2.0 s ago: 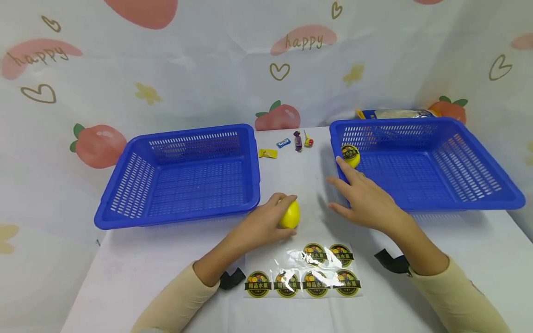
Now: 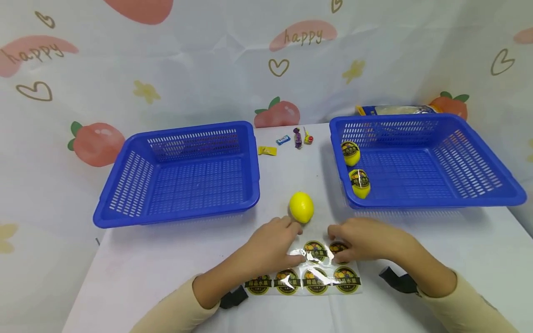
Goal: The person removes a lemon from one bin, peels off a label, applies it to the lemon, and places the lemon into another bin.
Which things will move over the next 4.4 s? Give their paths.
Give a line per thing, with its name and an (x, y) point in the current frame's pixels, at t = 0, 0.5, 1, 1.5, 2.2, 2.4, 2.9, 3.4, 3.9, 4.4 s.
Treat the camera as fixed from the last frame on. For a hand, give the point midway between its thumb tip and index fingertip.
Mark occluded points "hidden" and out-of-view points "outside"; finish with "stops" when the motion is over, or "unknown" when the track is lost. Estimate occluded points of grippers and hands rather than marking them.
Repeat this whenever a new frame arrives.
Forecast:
round black and gold label: (314, 253) (314, 253) (314, 253) (315, 253) (316, 253) (314, 246) (301, 204) (301, 202) stops
left hand: (300, 247) (310, 262) (312, 257) (312, 255) (320, 246) (317, 233) (302, 198) (299, 194) (299, 194) (297, 199)
right hand: (331, 253) (330, 253) (329, 254) (330, 255) (329, 256) (330, 255) (327, 251) (315, 219) (309, 205) (310, 203)

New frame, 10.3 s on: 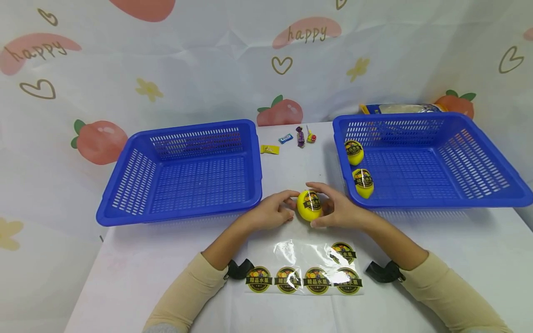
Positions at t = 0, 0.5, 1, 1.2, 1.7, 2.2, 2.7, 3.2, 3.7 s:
yellow lemon: (310, 205) (312, 205) (312, 207) (312, 207) (310, 216) (329, 202) (394, 158) (391, 177) (386, 181)
round black and gold label: (312, 202) (315, 201) (314, 203) (314, 203) (310, 213) (332, 200) (399, 156) (393, 174) (387, 177)
left hand: (295, 205) (297, 206) (281, 186) (267, 176) stops
right hand: (308, 205) (307, 208) (307, 210) (306, 210) (305, 219) (326, 206) (391, 160) (388, 179) (381, 180)

